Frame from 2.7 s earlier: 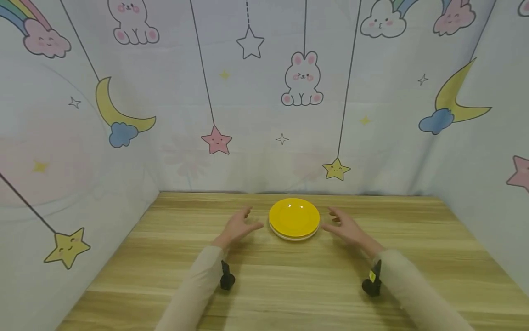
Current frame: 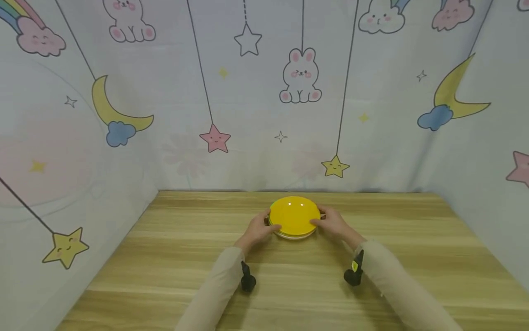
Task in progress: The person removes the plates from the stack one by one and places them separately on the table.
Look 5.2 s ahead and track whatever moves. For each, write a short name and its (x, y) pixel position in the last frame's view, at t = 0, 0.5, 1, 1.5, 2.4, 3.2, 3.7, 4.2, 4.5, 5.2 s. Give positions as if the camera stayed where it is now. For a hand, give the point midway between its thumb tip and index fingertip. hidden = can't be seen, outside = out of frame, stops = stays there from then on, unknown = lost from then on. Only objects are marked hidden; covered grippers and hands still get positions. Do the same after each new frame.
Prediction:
yellow plate: (295, 215) (296, 215) (299, 214) (303, 214) (320, 207) (348, 209) (355, 215) (353, 221) stops
right hand: (307, 211) (308, 211) (312, 208) (316, 206) (335, 202) (363, 208) (370, 217) (368, 222) (367, 224) (366, 227)

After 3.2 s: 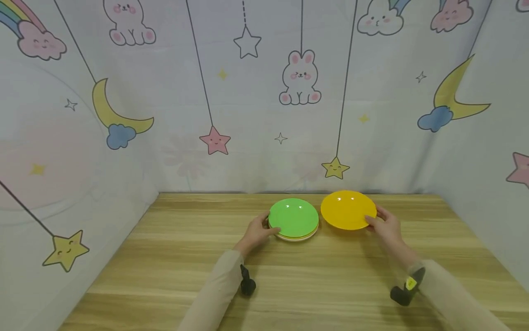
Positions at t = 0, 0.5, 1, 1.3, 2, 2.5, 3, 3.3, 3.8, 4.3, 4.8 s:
yellow plate: (349, 211) (356, 217) (353, 223) stops
right hand: (363, 210) (370, 218) (368, 224) (367, 226) (367, 229) (367, 229) (371, 226) (368, 220) (348, 214) (334, 213) (324, 210)

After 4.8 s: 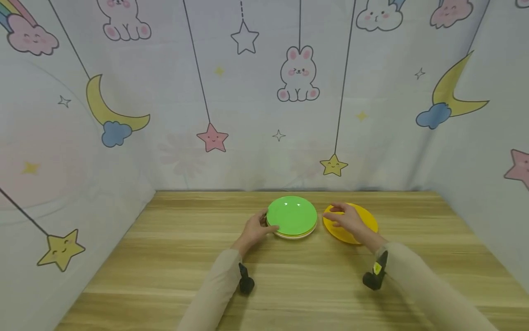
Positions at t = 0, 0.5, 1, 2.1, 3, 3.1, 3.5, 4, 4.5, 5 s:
green plate: (292, 214) (292, 214) (292, 214) (293, 216) (294, 214) (294, 214) (295, 214) (298, 213) (309, 210) (321, 208)
right hand: (323, 208) (312, 212) (307, 211) (307, 212) (309, 208) (309, 207) (310, 207) (314, 206) (325, 205) (339, 203)

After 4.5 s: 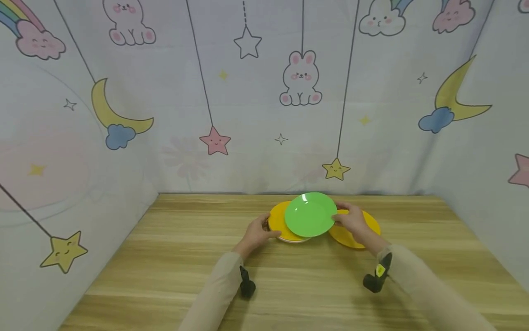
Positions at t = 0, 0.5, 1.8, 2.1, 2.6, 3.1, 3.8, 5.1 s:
green plate: (311, 214) (323, 212) (373, 214) (384, 214) (399, 217) (408, 222) (411, 227) (410, 228)
right hand: (327, 208) (341, 206) (391, 213) (402, 216) (418, 224) (428, 230) (432, 236) (412, 223)

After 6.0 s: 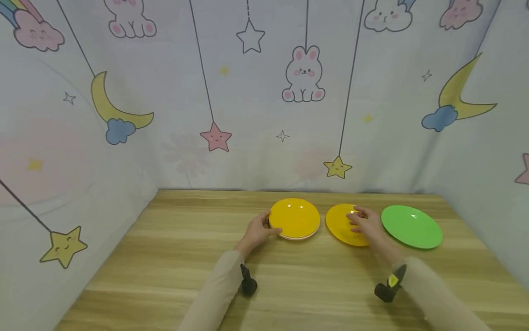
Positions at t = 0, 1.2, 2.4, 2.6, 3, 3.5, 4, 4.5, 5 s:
yellow plate: (294, 218) (295, 219) (297, 218) (298, 218) (299, 217) (314, 219) (336, 235) (350, 263) (359, 271)
right hand: (345, 210) (310, 215) (312, 215) (313, 214) (314, 211) (330, 214) (352, 227) (364, 245) (369, 253)

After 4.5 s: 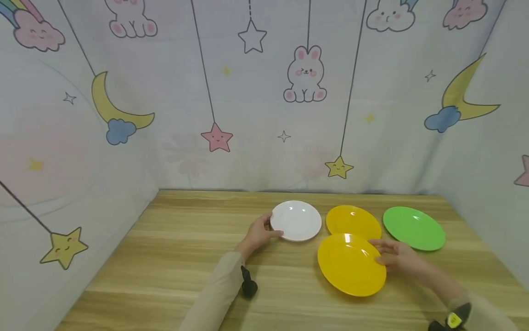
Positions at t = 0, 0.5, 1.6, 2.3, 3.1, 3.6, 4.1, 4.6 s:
yellow plate: (351, 265) (361, 273) hidden (376, 284) stops

